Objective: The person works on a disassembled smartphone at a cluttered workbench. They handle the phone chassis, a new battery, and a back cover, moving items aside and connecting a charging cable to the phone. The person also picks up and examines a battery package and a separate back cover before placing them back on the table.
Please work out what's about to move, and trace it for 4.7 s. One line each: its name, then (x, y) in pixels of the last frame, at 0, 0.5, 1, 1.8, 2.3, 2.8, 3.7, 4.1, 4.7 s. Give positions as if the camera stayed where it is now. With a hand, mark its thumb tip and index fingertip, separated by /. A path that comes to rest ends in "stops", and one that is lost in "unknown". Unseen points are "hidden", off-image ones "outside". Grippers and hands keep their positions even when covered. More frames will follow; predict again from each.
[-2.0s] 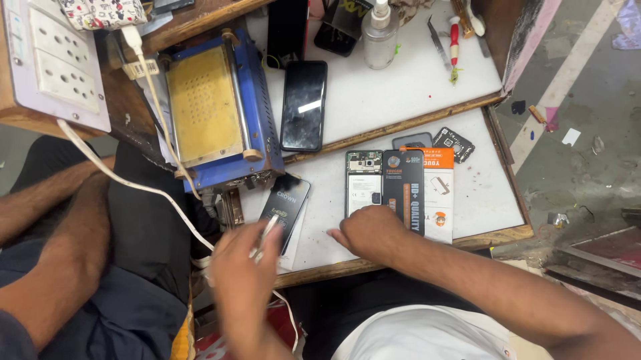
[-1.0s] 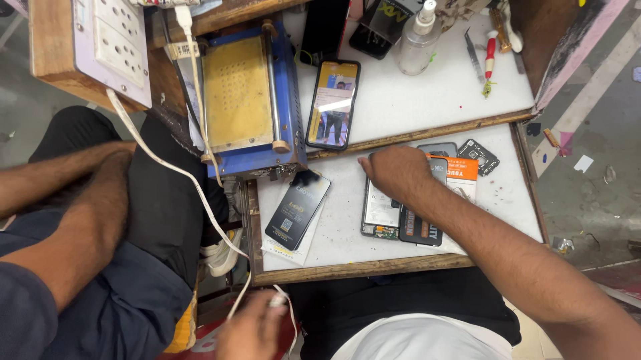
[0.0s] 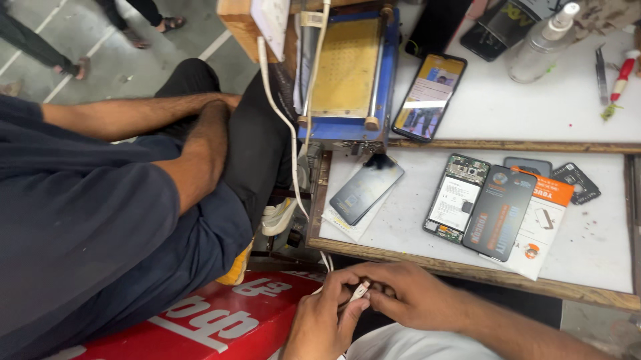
white charging cable: (327, 264) (315, 269) (357, 320) (333, 233) (336, 236) (333, 226) (330, 217) (331, 222) (333, 223)
left hand: (361, 301)/(350, 279) (286, 273)/(288, 265) (315, 312)/(327, 295) (421, 275)/(422, 259) (462, 224)/(466, 199) (471, 207)/(472, 180) (387, 247)/(384, 236) (418, 257)/(413, 248) (418, 259)/(415, 246)
right hand: (370, 297)/(351, 278) (469, 268)/(459, 263) (569, 317)/(557, 305) (468, 298)/(466, 285) (478, 307)/(473, 293) (454, 317)/(447, 300) (447, 305)/(439, 284) (478, 263)/(471, 241) (489, 245)/(513, 175)

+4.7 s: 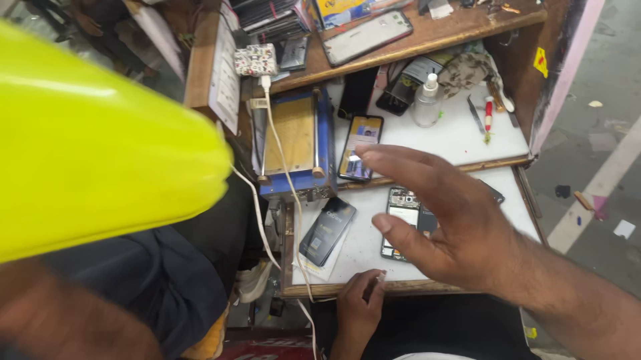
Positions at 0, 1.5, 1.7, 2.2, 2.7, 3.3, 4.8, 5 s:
left hand: (383, 283)/(378, 272) (396, 277)/(390, 272) (395, 277)/(389, 271) (403, 262)/(401, 260) (390, 264)/(387, 261) (396, 275)/(389, 269) (388, 262)/(379, 252) (389, 247)/(381, 230)
right hand: (390, 227)/(383, 173) (388, 186)/(404, 209) (363, 178)/(386, 197) (354, 203)/(381, 227) (362, 205)/(382, 227) (398, 192)/(398, 184) (431, 200)/(421, 184) (449, 244)/(444, 221)

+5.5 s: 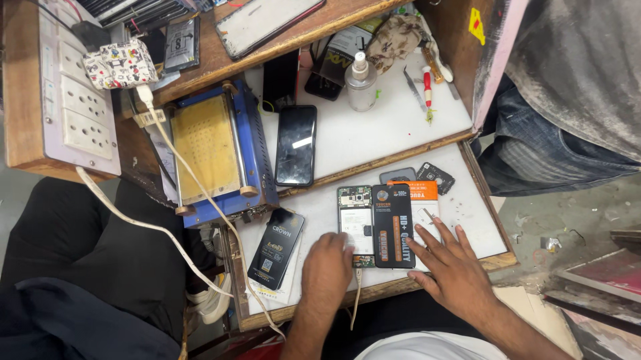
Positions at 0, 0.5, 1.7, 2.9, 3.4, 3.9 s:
left hand: (350, 248)/(342, 232) (378, 233)/(362, 200) (339, 216)/(338, 192) (328, 223)/(345, 206) (363, 225)/(365, 195) (365, 225)/(365, 196)

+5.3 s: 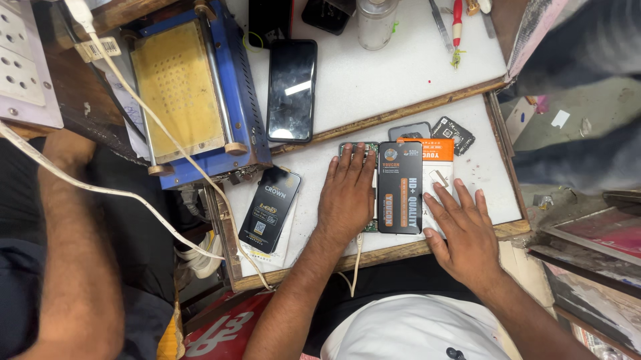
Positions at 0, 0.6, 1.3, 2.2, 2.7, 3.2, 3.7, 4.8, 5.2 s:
phone with Crown-branded screen: (269, 209) (269, 209) (269, 209) (269, 209) (269, 209) (274, 201) (277, 205) (305, 241) (264, 214)
black phone back cover: hidden hidden hidden hidden hidden hidden hidden (353, 232) (372, 238)
left hand: (369, 185)/(370, 153) (367, 184)/(368, 154) (322, 174)/(325, 161) (318, 208)/(321, 202) (344, 207)/(344, 198) (283, 217)/(258, 195) (296, 228)/(253, 192) (309, 262)/(311, 207) (286, 235)/(239, 197)
right hand: (427, 229)/(427, 197) (428, 228)/(429, 197) (481, 211)/(476, 195) (492, 210)/(484, 200) (474, 216)/(463, 206) (475, 212)/(464, 204) (476, 214)/(465, 208) (369, 215)/(349, 197) (381, 220)/(366, 190)

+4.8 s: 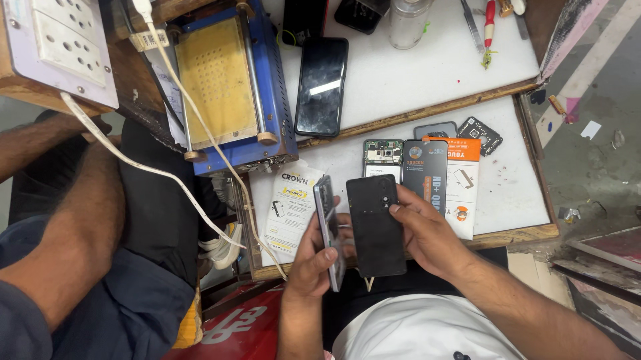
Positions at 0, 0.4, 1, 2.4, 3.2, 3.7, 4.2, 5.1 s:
phone with Crown-branded screen: (329, 232) (288, 205) stops
black phone back cover: (376, 226) (395, 232) (388, 239) (390, 246) (400, 229) (403, 232) (417, 213) (348, 236)
left hand: (333, 251)/(335, 200) (308, 227)/(264, 188) (387, 230)/(373, 200) (375, 236)/(374, 206) (375, 231)/(391, 227) (382, 240)/(396, 228) (391, 251)/(409, 236) (340, 264)/(332, 261)
right hand: (393, 210)/(373, 192) (406, 215)/(391, 185) (397, 235)/(398, 197) (402, 245)/(398, 207) (414, 226)/(402, 200) (416, 225)/(406, 197) (425, 209)/(413, 184) (362, 242)/(357, 225)

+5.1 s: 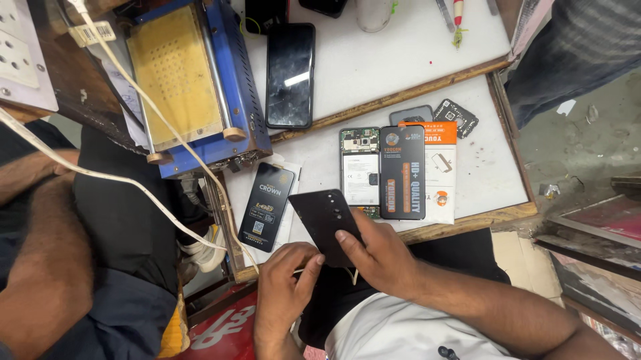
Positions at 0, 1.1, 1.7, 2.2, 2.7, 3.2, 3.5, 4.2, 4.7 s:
black phone back cover: (330, 228) (352, 209) (295, 241) (299, 254) (300, 261) (296, 258) (300, 254) (288, 278) (292, 278)
left hand: (323, 258)/(315, 255) (323, 243)/(324, 234) (325, 243)/(319, 233) (330, 248)/(321, 234) (330, 251)/(323, 241) (329, 252)/(324, 239) (334, 247)/(328, 235) (323, 266)/(318, 253) (323, 277)/(320, 261)
right hand: (343, 234)/(338, 216) (360, 214)/(346, 202) (351, 233)/(343, 226) (344, 229)/(344, 238) (350, 230)/(344, 239) (353, 238)/(346, 242) (356, 226)/(353, 235) (340, 246)/(347, 253) (359, 250)/(351, 252)

